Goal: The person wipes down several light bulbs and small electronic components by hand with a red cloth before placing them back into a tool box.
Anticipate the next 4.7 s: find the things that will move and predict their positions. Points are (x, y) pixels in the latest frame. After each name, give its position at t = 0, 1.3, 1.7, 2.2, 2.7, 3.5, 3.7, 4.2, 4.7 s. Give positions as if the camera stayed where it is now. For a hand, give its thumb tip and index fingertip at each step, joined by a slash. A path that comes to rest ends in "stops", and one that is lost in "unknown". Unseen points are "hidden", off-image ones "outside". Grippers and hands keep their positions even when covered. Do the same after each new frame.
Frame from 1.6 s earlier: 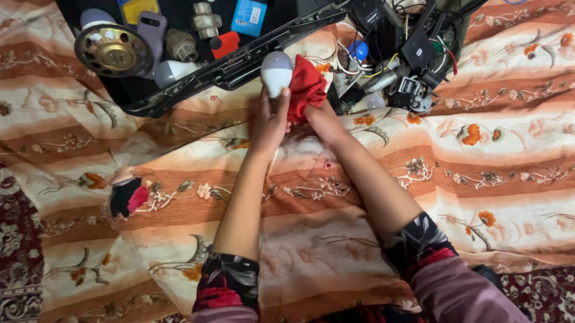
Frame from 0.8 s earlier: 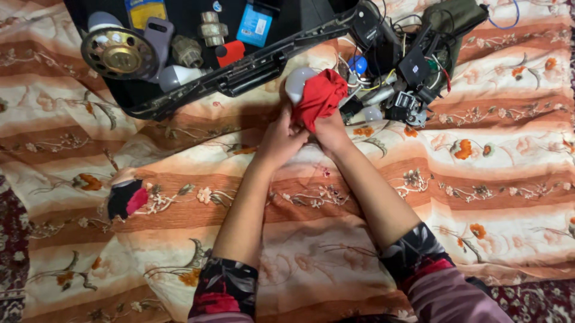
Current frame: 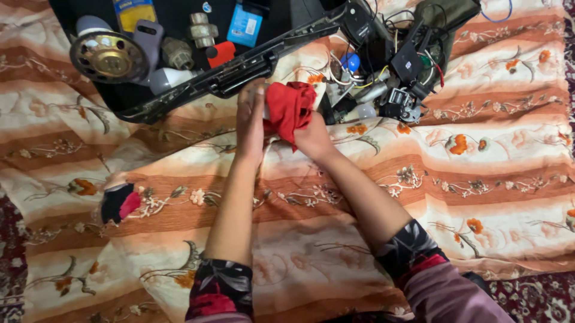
white LED light bulb: (269, 104) (287, 103) (285, 96) (294, 109) (281, 112) (270, 98) (268, 97) (268, 101) (279, 107)
red cloth: (290, 109) (316, 84) (320, 85) (321, 86) (319, 89) (315, 86) (313, 88) (309, 97) (316, 90)
left hand: (258, 90)/(260, 77) (288, 108)/(284, 88) (281, 107)/(274, 91) (285, 106)/(289, 100) (260, 95)/(287, 110) (261, 97)/(264, 99) (257, 94)/(257, 92) (249, 96)/(266, 100) (263, 97)/(277, 100)
right hand: (278, 124)/(278, 113) (305, 101)/(302, 87) (306, 102)/(308, 90) (309, 99)/(306, 84) (301, 109)/(303, 86) (307, 98)/(306, 84) (303, 100)/(301, 87) (306, 100)/(297, 94) (307, 96)/(302, 96)

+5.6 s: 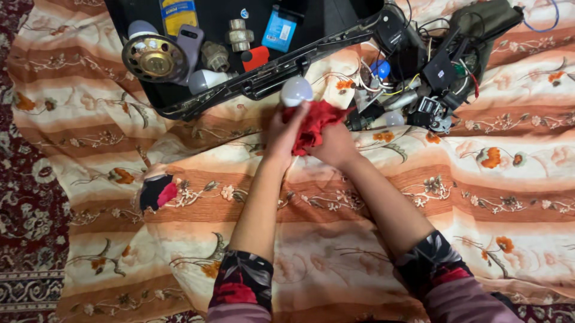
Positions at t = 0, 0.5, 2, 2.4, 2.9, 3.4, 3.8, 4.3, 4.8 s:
white LED light bulb: (296, 93) (293, 98) (311, 119) (303, 109) (311, 110) (321, 94) (330, 96) (327, 92) (315, 91)
red cloth: (315, 124) (324, 109) (335, 94) (321, 99) (326, 116) (344, 98) (330, 125) (344, 110) (341, 112)
left hand: (304, 103)/(299, 95) (280, 102)/(296, 98) (306, 106)/(312, 121) (288, 98)/(304, 122) (301, 105)/(306, 112) (316, 109)/(309, 88) (318, 108)/(316, 85) (317, 114)/(311, 91) (320, 121)/(298, 86)
right hand: (306, 147)/(310, 131) (311, 121)/(315, 106) (338, 110)/(332, 100) (323, 127)/(317, 90) (333, 98)/(319, 89) (342, 97)/(342, 79) (328, 106)/(315, 110) (328, 102)/(328, 97) (333, 97)/(328, 94)

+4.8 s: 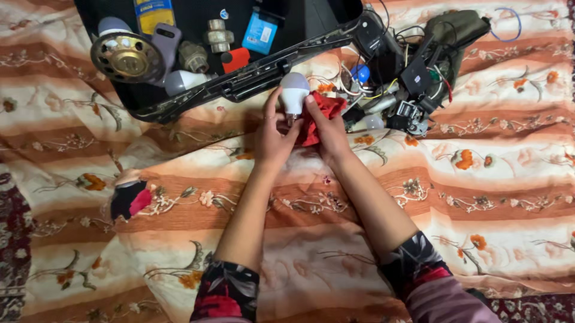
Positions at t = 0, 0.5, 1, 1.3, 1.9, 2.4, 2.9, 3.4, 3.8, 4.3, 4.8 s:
white LED light bulb: (294, 94) (310, 98) (299, 90) (300, 91) (293, 84) (301, 77) (299, 89) (277, 88) (282, 82) (300, 88) (307, 91)
red cloth: (320, 115) (324, 120) (316, 118) (318, 119) (318, 110) (302, 109) (333, 98) (307, 91) (311, 92) (326, 86) (319, 109)
left hand: (300, 124)/(277, 90) (301, 125)/(293, 100) (294, 113)/(287, 100) (299, 114)/(287, 99) (290, 110)/(286, 96) (281, 103)/(277, 90) (291, 110)/(286, 93) (277, 105)/(270, 91) (276, 105)/(269, 89) (283, 109)/(287, 103) (285, 107)/(293, 114)
right hand: (312, 100)/(307, 97) (310, 104)/(310, 95) (305, 106)/(307, 96) (308, 104)/(307, 99) (303, 109)/(305, 97) (295, 125)/(298, 102) (349, 77)/(331, 72) (319, 98)/(297, 87) (302, 107)/(294, 99) (317, 105)/(317, 88) (311, 100)/(296, 102)

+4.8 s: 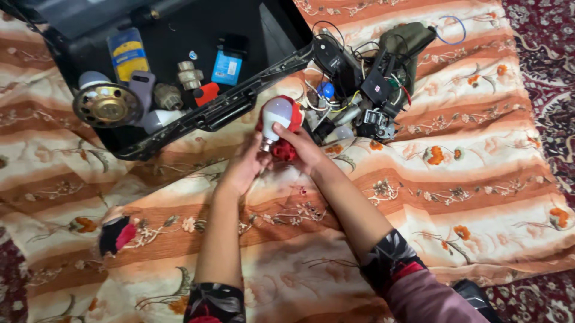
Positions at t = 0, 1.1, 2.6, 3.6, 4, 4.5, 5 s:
white LED light bulb: (276, 118) (266, 118) (275, 107) (270, 113) (274, 112) (272, 118) (267, 117)
red cloth: (287, 133) (290, 128) (284, 129) (279, 144) (284, 135) (281, 134) (284, 141)
left hand: (258, 135)/(267, 141) (266, 136)/(271, 134) (265, 135)/(256, 123) (259, 131)/(255, 115) (268, 136)/(257, 113) (254, 130)/(255, 118) (262, 138)/(253, 122)
right hand: (279, 126)/(267, 129) (276, 131)/(282, 120) (291, 122)/(282, 118) (273, 132)/(273, 122) (281, 124)/(283, 109) (271, 131)/(272, 116) (272, 130)/(278, 121)

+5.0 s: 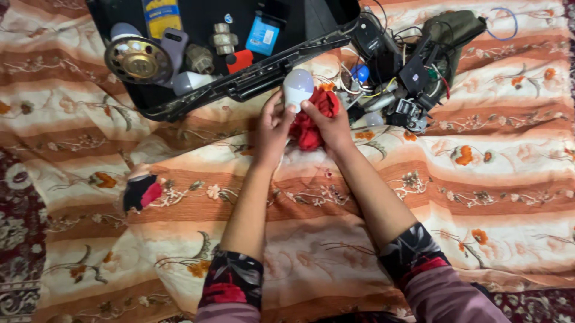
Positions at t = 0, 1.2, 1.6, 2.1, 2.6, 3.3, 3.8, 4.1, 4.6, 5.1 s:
white LED light bulb: (297, 90) hidden (217, 14) stops
red cloth: (314, 117) (237, 98) (254, 69) (339, 67) (373, 112) (405, 114) (402, 121) (404, 115) (356, 112) (317, 134)
flat black device with small label: (414, 76) (414, 76) (414, 76) (414, 76) (414, 76) (409, 97) (393, 99) (390, 104) (327, 101) (289, 134)
left hand: (293, 111)/(283, 93) (223, 84)/(214, 74) (223, 95)/(224, 74) (283, 110)/(288, 103) (361, 133)/(362, 124) (373, 101)/(377, 91) (379, 107)/(379, 87) (374, 109)/(374, 105) (313, 115)/(314, 110) (274, 127)/(277, 125)
right hand: (305, 104)/(311, 95) (252, 109)/(234, 90) (239, 109)/(235, 94) (316, 97)/(319, 92) (370, 134)/(381, 111) (377, 139)/(398, 115) (369, 136)/(393, 121) (370, 135)/(399, 115) (343, 146)/(352, 111) (318, 149)/(323, 122)

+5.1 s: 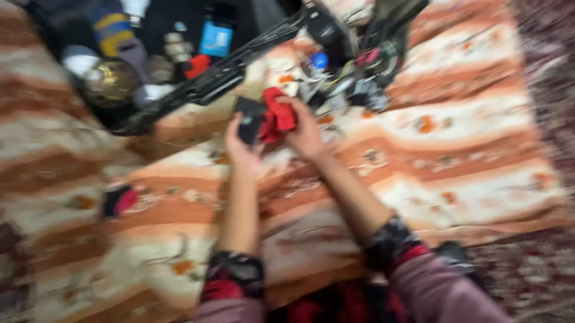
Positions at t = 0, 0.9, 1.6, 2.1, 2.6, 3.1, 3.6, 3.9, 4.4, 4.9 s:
red cloth: (277, 115) (249, 122) (246, 133) (249, 131) (251, 131) (259, 119) (259, 106) (251, 130) (246, 109) (240, 117)
flat black device with small label: (249, 119) hidden (250, 107) (253, 106) (254, 107) (246, 121) (260, 135) (250, 111) (244, 129) hidden
left hand: (236, 116)/(241, 113) (212, 116)/(239, 97) (213, 116)/(251, 90) (225, 111)/(258, 96) (228, 114)/(256, 94) (232, 113)/(254, 99) (241, 117)/(256, 104) (223, 120)/(257, 99) (216, 117)/(249, 94) (219, 120)/(245, 85)
right hand: (282, 129)/(279, 101) (262, 123)/(257, 112) (253, 144)/(254, 119) (259, 138)/(250, 113) (260, 152)/(256, 134) (262, 144)/(258, 97) (255, 121)/(257, 82) (252, 148)/(252, 117) (249, 122)/(241, 93) (230, 148)/(235, 104)

